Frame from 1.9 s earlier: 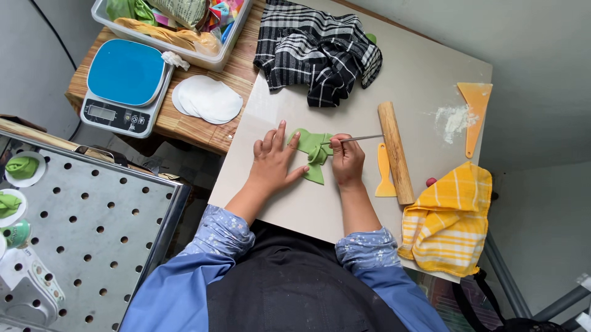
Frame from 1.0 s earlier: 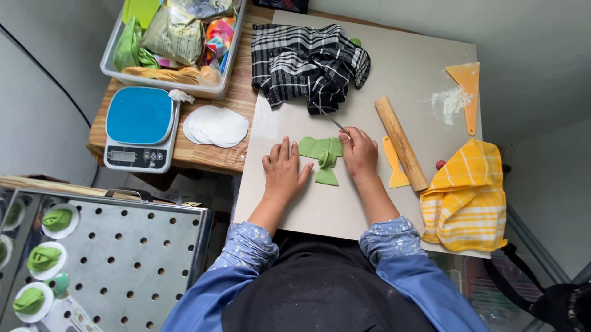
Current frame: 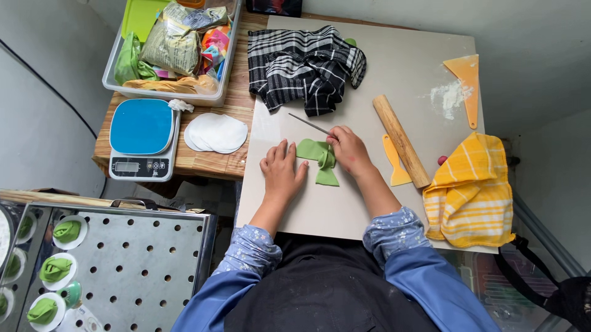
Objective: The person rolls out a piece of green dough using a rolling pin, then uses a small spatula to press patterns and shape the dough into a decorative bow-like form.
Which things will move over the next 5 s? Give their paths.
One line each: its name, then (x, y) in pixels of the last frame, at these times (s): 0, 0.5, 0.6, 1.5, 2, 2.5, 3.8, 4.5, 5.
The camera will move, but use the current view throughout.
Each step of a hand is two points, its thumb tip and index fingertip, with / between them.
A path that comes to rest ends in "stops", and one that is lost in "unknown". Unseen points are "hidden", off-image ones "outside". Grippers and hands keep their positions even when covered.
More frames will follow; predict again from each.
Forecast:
left hand: (306, 165)/(294, 146) (312, 149)/(312, 138) (313, 147)/(312, 142) (306, 152)/(306, 149) (312, 170)/(313, 155) (320, 173)/(316, 152) (323, 172)/(312, 148) (323, 171)/(315, 149) (320, 171)/(325, 150)

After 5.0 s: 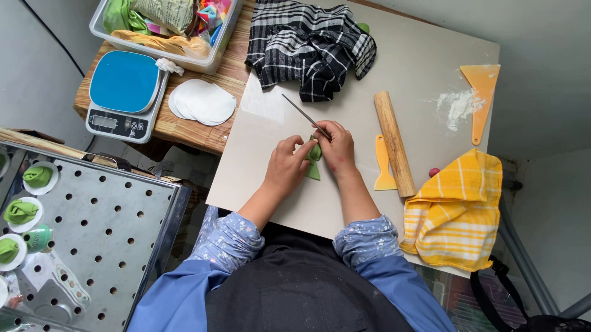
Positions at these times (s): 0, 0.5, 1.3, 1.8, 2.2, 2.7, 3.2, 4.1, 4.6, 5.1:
thin metal stick: (309, 118) (318, 121) (318, 119) (317, 121) (318, 122) (328, 114) (346, 110) (399, 127) (339, 164) (347, 160)
left hand: (304, 162)/(312, 141) (305, 163)/(306, 143) (311, 166)/(301, 147) (311, 165)/(298, 145) (314, 167)/(301, 143) (306, 178)/(295, 155) (312, 195)/(307, 172) (312, 197)/(307, 166) (311, 196)/(303, 166) (314, 178)/(298, 145)
right hand: (312, 133)/(312, 127) (317, 130)/(311, 127) (318, 128)/(312, 126) (318, 129)/(312, 127) (318, 131)/(312, 128) (328, 126)/(320, 124) (341, 124)/(332, 122) (383, 139)/(366, 137) (324, 162)/(318, 162) (329, 160)/(321, 163)

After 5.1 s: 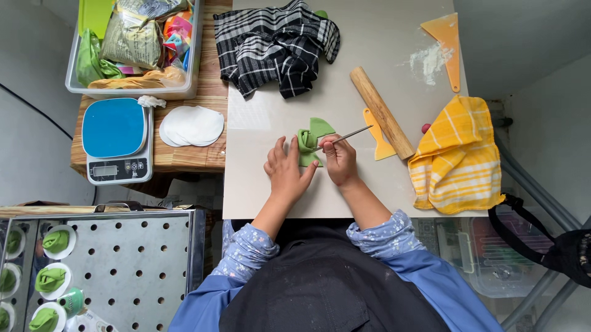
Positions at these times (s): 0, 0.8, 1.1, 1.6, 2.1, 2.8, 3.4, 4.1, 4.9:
thin metal stick: (344, 137) (344, 136) (342, 135) (343, 135) (344, 136) (334, 146) stops
right hand: (327, 142)/(320, 148) (328, 140)/(321, 146) (327, 140)/(320, 145) (328, 140)/(320, 146) (329, 140)/(322, 146) (317, 148)/(314, 149) stops

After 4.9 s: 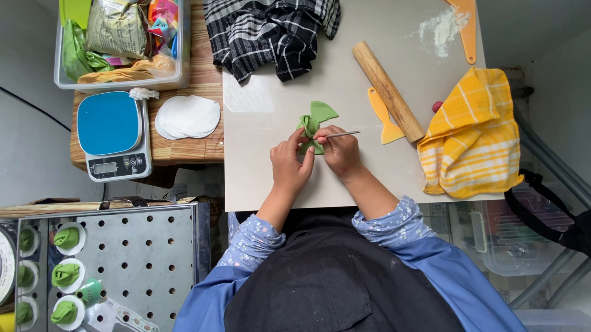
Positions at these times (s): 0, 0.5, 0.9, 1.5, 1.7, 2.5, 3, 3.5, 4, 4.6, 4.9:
thin metal stick: (336, 135) (334, 134) (337, 135) (360, 112) (346, 97) (339, 102) (337, 103) (327, 102) (310, 117) stops
left hand: (313, 151)/(304, 129) (311, 147)/(300, 126) (307, 125)/(302, 117) (300, 131)/(299, 111) (300, 131)/(300, 110) (310, 135)/(301, 108) (312, 135)/(301, 107) (306, 133)/(295, 106) (291, 127)/(276, 102) (299, 130)/(290, 109) (302, 133)/(292, 116)
right hand: (317, 140)/(314, 139) (316, 140)/(313, 139) (318, 139)/(314, 140) (341, 113)/(330, 120) (330, 99)/(321, 106) (325, 105)/(317, 113) (324, 105)/(317, 112) (330, 112)/(327, 117) (328, 120)/(320, 115) (328, 118)/(323, 115) (325, 128)/(323, 115)

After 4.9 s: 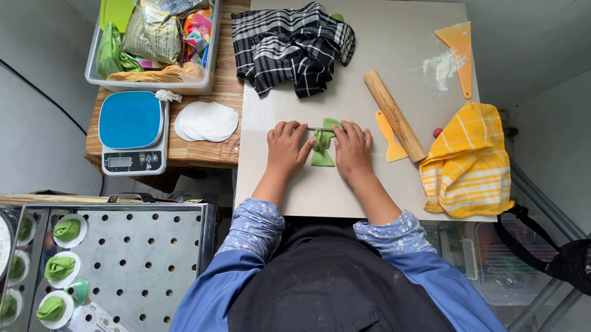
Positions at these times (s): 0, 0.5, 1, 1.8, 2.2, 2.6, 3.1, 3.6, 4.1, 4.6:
thin metal stick: (326, 129) (331, 129) (332, 125) (326, 110) (320, 108) stops
left hand: (315, 142)/(306, 126) (317, 142)/(306, 124) (319, 142)/(306, 122) (321, 138)/(302, 113) (319, 137)/(303, 115) (313, 134)/(296, 114) (317, 121)/(324, 111) (317, 122)/(319, 119) (315, 123)/(319, 120) (307, 126)/(313, 123)
right hand: (336, 140)/(334, 129) (328, 143)/(335, 124) (330, 142)/(335, 124) (324, 108)/(321, 96) (341, 112)/(344, 111) (332, 120)/(334, 118) (325, 118)/(327, 118) (331, 120)/(332, 110) (326, 123)/(326, 123) (325, 132)/(325, 129)

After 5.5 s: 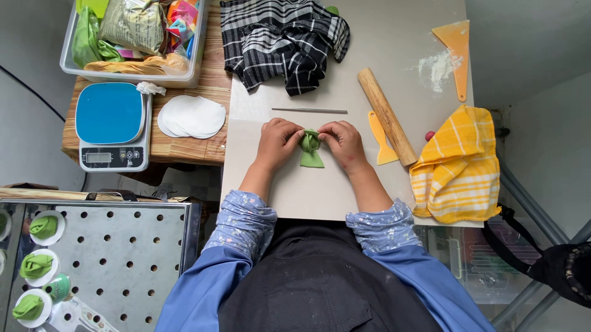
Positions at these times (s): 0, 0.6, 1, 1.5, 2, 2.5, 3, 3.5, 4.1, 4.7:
thin metal stick: (309, 111) (309, 111) (309, 111) (309, 111) (309, 111) (312, 109) (315, 116) (314, 117) (344, 108) (378, 105)
right hand: (317, 135)/(319, 132) (318, 134)/(319, 132) (318, 137)/(320, 134) (317, 139)/(320, 132) (323, 128)/(326, 129) (322, 126)/(323, 121) (329, 124)/(330, 122) (332, 121)/(335, 125) (351, 115)/(346, 122) (363, 115)/(351, 121)

